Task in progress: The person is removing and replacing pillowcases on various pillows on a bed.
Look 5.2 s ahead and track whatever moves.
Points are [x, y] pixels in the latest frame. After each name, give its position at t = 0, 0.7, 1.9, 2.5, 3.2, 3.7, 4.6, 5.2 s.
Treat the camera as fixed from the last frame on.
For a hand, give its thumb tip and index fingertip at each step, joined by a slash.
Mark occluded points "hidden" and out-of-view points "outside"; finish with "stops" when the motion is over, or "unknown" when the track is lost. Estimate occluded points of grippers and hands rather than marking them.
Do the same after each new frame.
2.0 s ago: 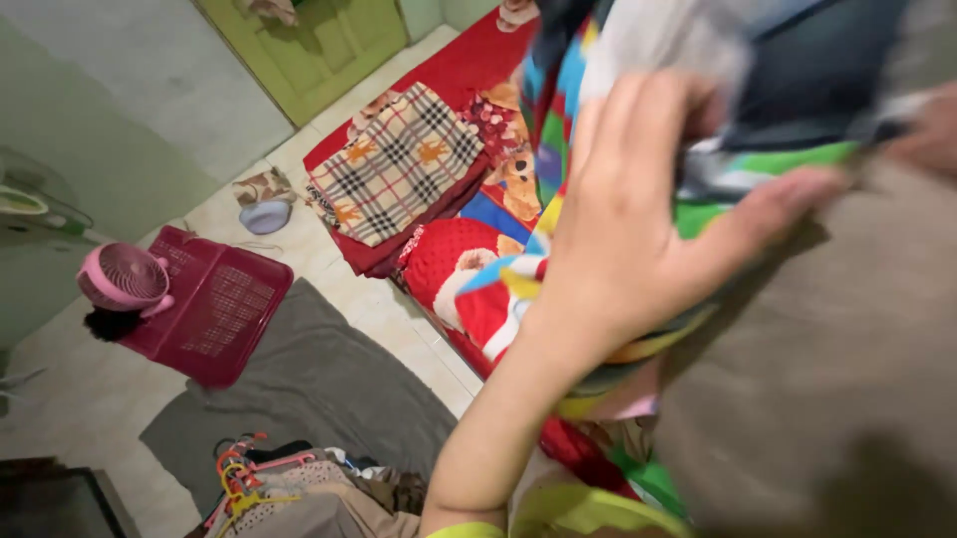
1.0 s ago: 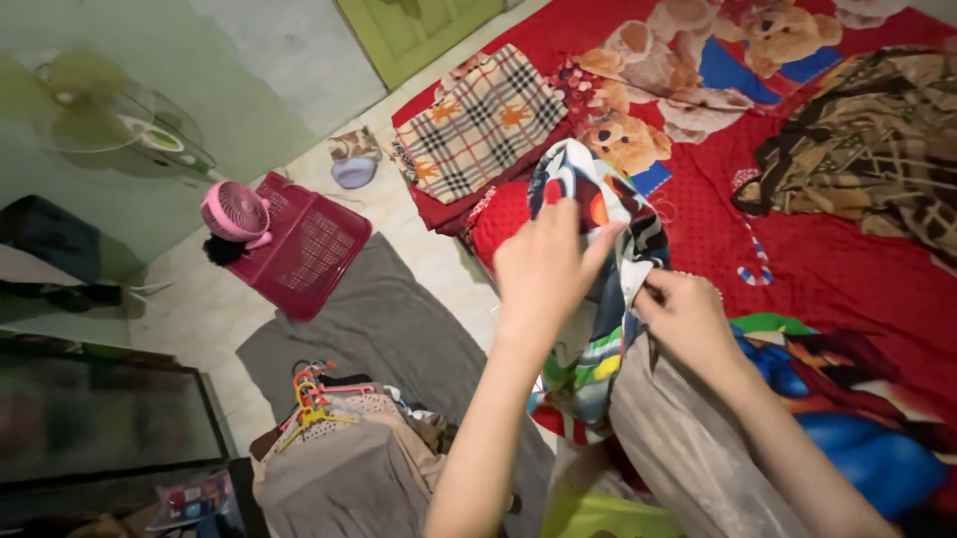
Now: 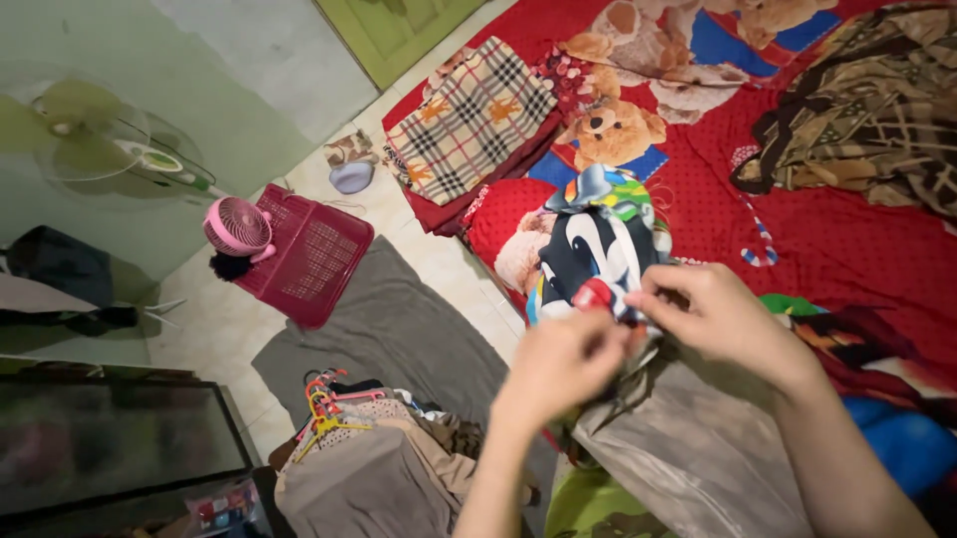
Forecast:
colorful cartoon pillowcase: [598, 262] [565, 248] [554, 245] [555, 253] [575, 236] [625, 253] [574, 287] [607, 312]
beige-gray pillow: [695, 433] [690, 427] [684, 412] [691, 403] [686, 414] [712, 455] [714, 480] [753, 490]
left hand: [635, 345]/[615, 352] [566, 300]/[542, 278] [594, 315]/[585, 276] [522, 299]/[526, 263] [614, 315]/[618, 289] [677, 381]/[681, 353] [634, 423]/[620, 405] [733, 445]/[703, 435]
right hand: [632, 303]/[649, 309] [624, 319]/[640, 334] [573, 362]/[570, 327] [577, 343]/[563, 323] [582, 282]/[568, 280] [595, 328]/[587, 322] [638, 380]/[652, 375] [630, 331]/[658, 325]

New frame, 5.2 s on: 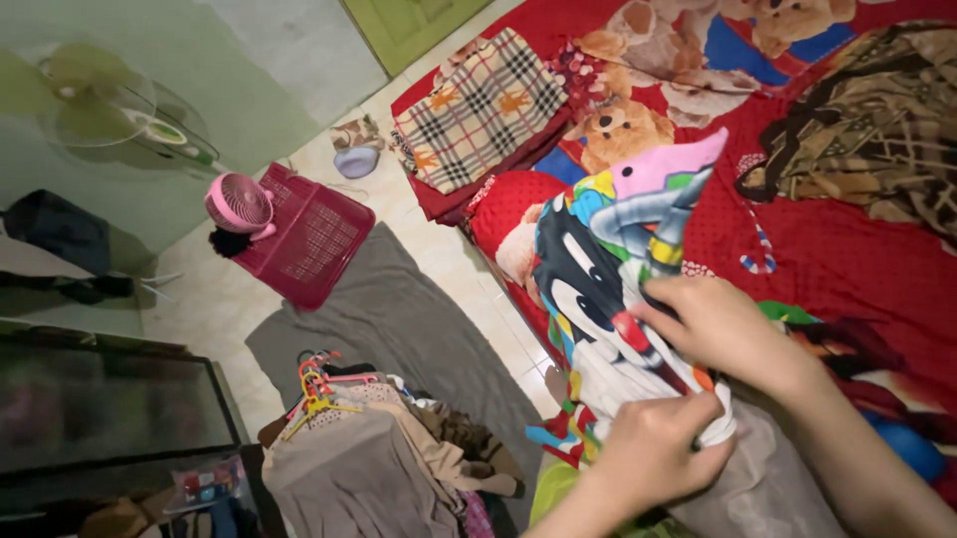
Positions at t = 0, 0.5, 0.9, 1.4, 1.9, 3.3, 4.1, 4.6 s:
colorful cartoon pillowcase: [613, 291] [589, 347] [556, 276] [641, 248] [690, 255] [665, 248] [659, 270] [735, 154]
beige-gray pillow: [748, 471] [688, 488] [715, 403] [709, 422] [729, 427] [734, 418] [734, 464] [785, 345]
left hand: [730, 426]/[701, 416] [678, 224]/[644, 194] [459, 106]/[510, 138] [520, 224]/[517, 221] [595, 354]/[599, 348] [642, 301]/[620, 293] [709, 423]/[716, 416] [693, 323]/[703, 270]
right hand: [634, 312]/[663, 308] [580, 385]/[607, 392] [566, 410]/[559, 334] [722, 332]/[759, 281] [766, 331]/[805, 331] [775, 307]/[777, 312] [777, 368]/[774, 345] unknown

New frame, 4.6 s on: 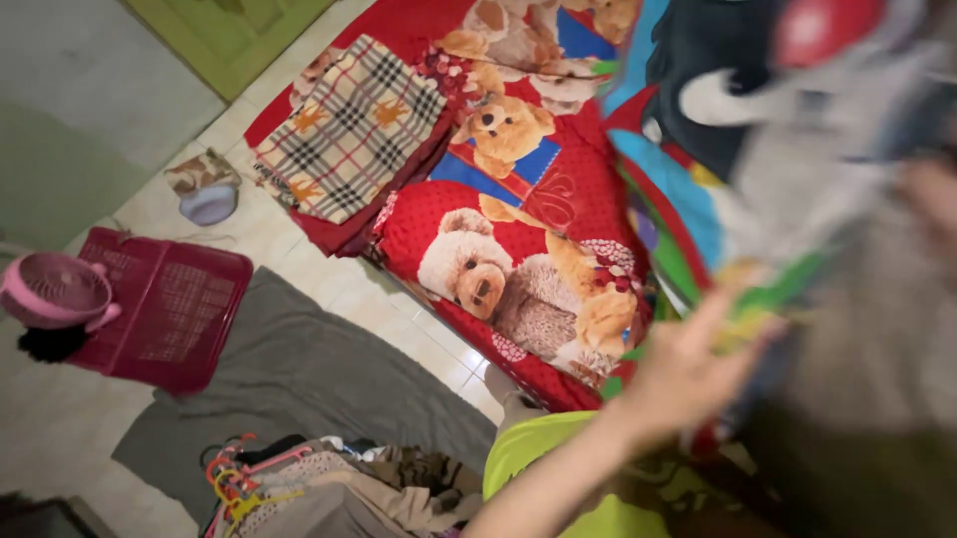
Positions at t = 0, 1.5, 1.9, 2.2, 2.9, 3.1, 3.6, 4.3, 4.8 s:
colorful cartoon pillowcase: [748, 149] [580, 168] [589, 158] [608, 178] [629, 197] [615, 207] [594, 215] [595, 186] [615, 163]
beige-gray pillow: [852, 329] [614, 287] [612, 299] [612, 299] [612, 299] [612, 299] [605, 306] [624, 286] [672, 201]
left hand: [760, 333]/[744, 273] [580, 193]/[576, 185] [588, 205]/[589, 202] [591, 222]/[596, 215] [552, 207]/[562, 187] [495, 261]/[504, 227] [485, 297]/[491, 262] [500, 341]/[510, 357] [637, 390]/[642, 375]

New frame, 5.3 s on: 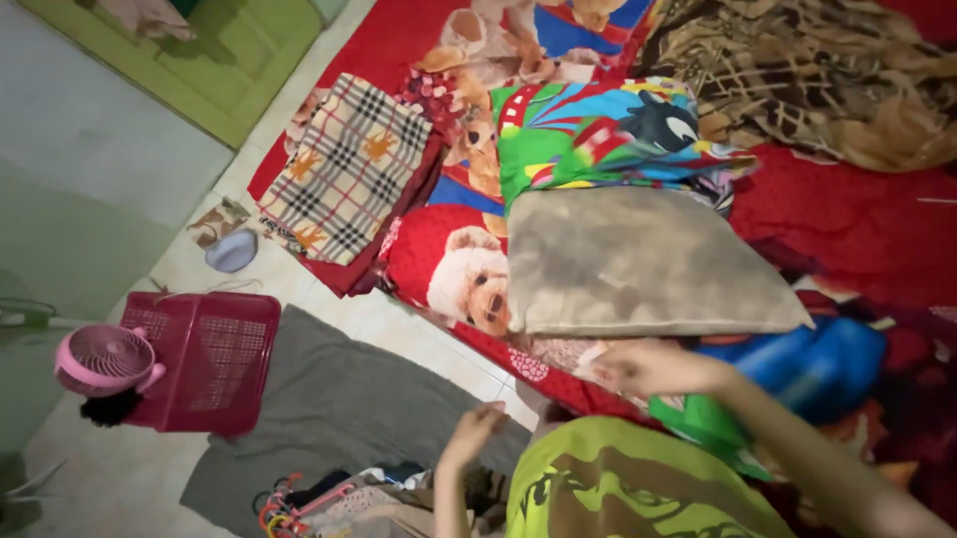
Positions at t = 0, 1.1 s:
left hand: [502, 409]/[507, 402] [608, 218]/[602, 187]
right hand: [620, 389]/[597, 370] [727, 358]/[721, 344]

